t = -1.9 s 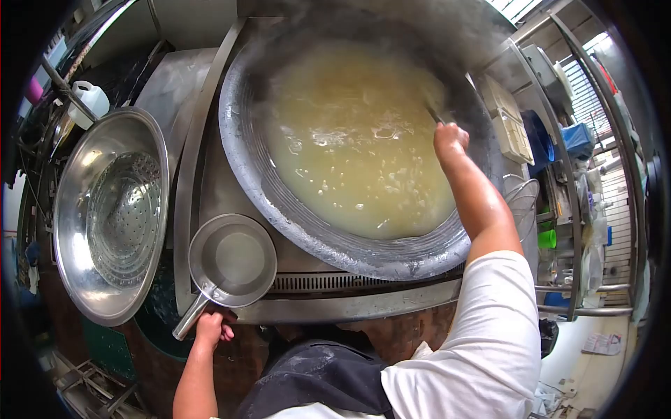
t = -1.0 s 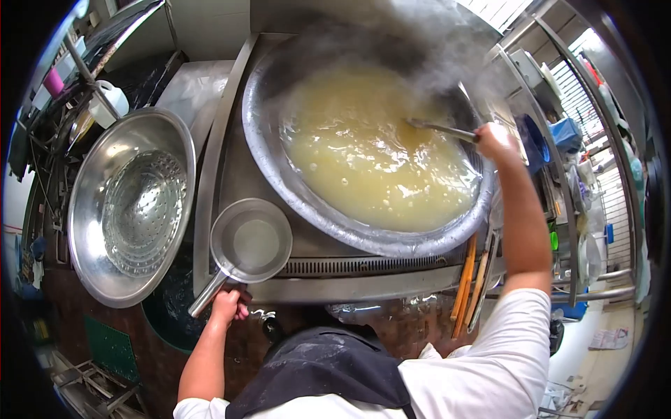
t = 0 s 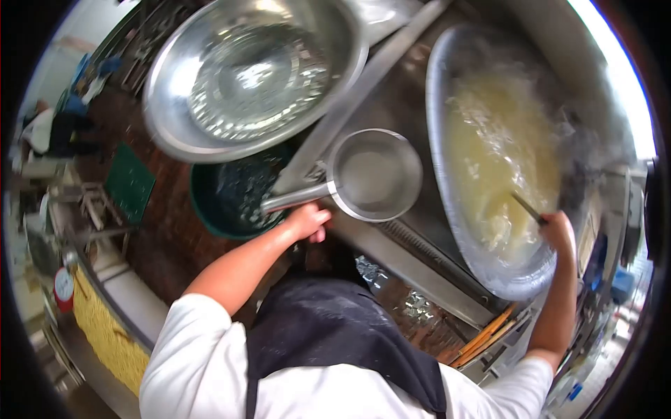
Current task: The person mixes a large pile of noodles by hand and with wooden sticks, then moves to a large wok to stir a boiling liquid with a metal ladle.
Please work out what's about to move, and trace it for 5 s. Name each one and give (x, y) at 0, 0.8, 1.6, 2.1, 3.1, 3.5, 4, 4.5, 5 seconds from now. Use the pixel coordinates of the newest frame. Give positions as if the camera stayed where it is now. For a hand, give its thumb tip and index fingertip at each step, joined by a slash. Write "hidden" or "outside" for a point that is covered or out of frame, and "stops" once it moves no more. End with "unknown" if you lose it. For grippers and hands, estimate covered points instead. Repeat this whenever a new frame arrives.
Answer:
long-handled metal ladle: (527, 207) (511, 266) (539, 172) (553, 289) (531, 169) (548, 243) (509, 239) (534, 146) (561, 215)
right hand: (544, 230)/(542, 220) (519, 304)/(516, 287) (539, 193)/(538, 189) (575, 343)/(584, 325) (536, 190)/(534, 182) (561, 298)/(570, 279) (532, 281)/(533, 259) (534, 171)/(532, 164) (589, 262)/(589, 250)

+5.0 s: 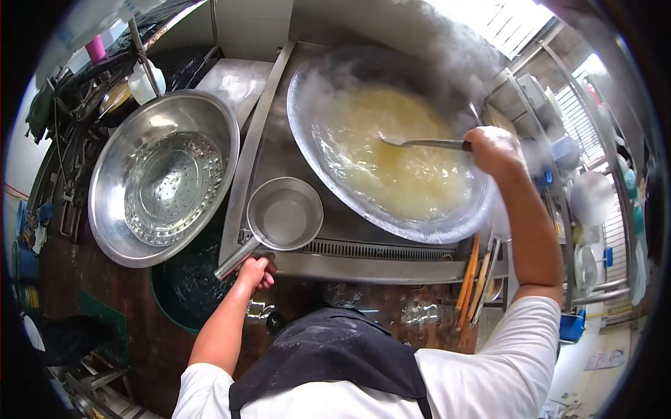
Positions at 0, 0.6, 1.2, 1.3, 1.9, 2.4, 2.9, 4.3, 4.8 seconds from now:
long-handled metal ladle: (428, 144) (372, 165) (397, 115) (400, 121) (384, 169) (381, 120) (407, 127) (398, 153) (391, 182)
right hand: (477, 152)/(472, 146) (419, 177)/(410, 166) (409, 130)/(405, 126) (417, 139)/(413, 132) (455, 191)/(448, 176) (397, 129)/(396, 127) (431, 146)/(428, 139) (425, 147)/(426, 148) (436, 177)/(430, 173)

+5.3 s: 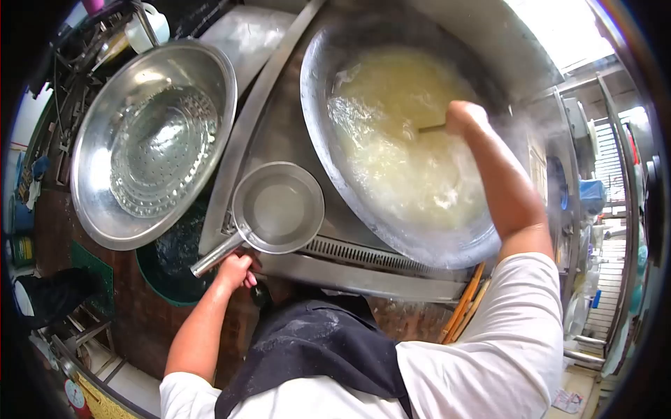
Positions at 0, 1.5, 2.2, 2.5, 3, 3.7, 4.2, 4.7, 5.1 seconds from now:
long-handled metal ladle: (431, 129) (448, 132) (428, 248) (426, 169) (441, 115) (416, 196) (423, 124) (440, 131) (413, 165)
right hand: (454, 132)/(457, 130) (460, 155)/(459, 152) (498, 282)/(497, 261) (457, 181)/(453, 174) (451, 133)/(449, 133) (500, 233)/(497, 209) (445, 134)/(446, 131) (463, 153)/(460, 147) (500, 215)/(494, 193)

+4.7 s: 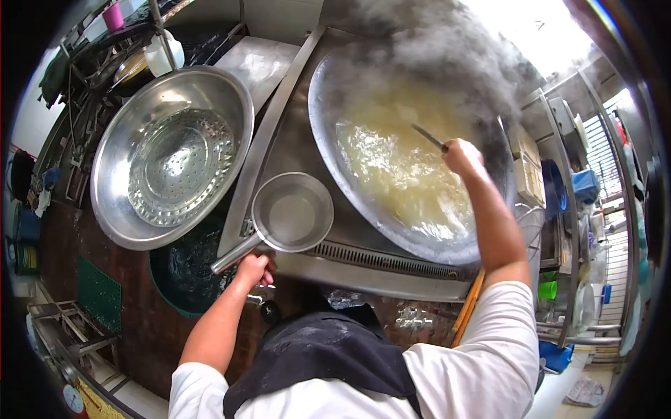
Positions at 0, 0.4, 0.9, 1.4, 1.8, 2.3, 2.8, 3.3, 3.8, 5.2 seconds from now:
long-handled metal ladle: (428, 137) (403, 157) (402, 138) (430, 127) (473, 194) (445, 201) (444, 148) (441, 229) (441, 149) (459, 195)
right hand: (449, 153)/(447, 149) (477, 185)/(471, 171) (419, 141)/(419, 140) (447, 144)/(446, 142) (542, 214)/(538, 197) (474, 208)/(473, 202) (458, 147)/(461, 145) (464, 247)/(463, 242) (452, 163)/(453, 161) (477, 200)/(478, 195)

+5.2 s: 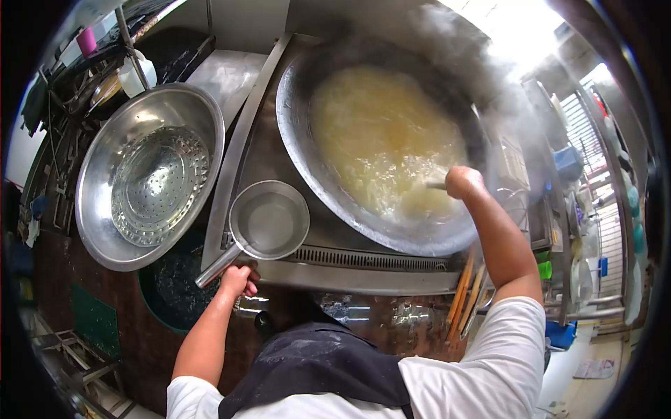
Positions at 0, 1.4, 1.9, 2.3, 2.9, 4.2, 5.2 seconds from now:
long-handled metal ladle: (435, 185) (458, 219) (428, 138) (440, 154) (387, 184) (398, 184) (400, 125)
right hand: (454, 188)/(455, 184) (485, 221)/(486, 217) (437, 149)/(438, 150) (457, 163)/(455, 160) (457, 189)/(450, 183) (464, 216)/(459, 203) (416, 143)/(415, 138)

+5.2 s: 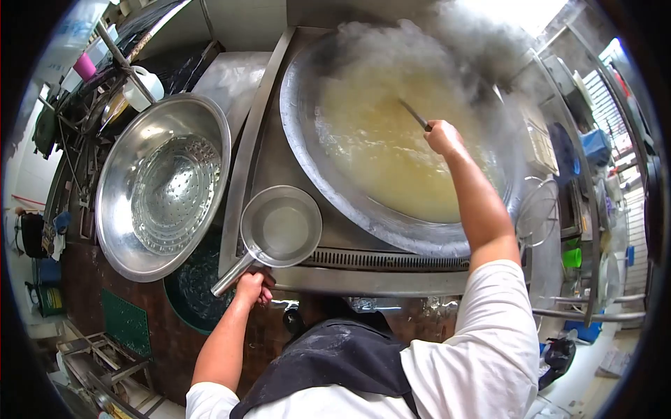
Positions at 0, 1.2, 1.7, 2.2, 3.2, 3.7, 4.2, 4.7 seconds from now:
long-handled metal ladle: (414, 115) (425, 131) (435, 139) (473, 238) (444, 141) (484, 233) (454, 162) (449, 142)
right hand: (432, 135)/(432, 128) (440, 130)/(442, 129) (459, 152)/(459, 149) (550, 241)/(548, 225) (465, 155)/(463, 152) (546, 240)/(545, 221) (470, 169)/(471, 166) (467, 157)/(463, 151)

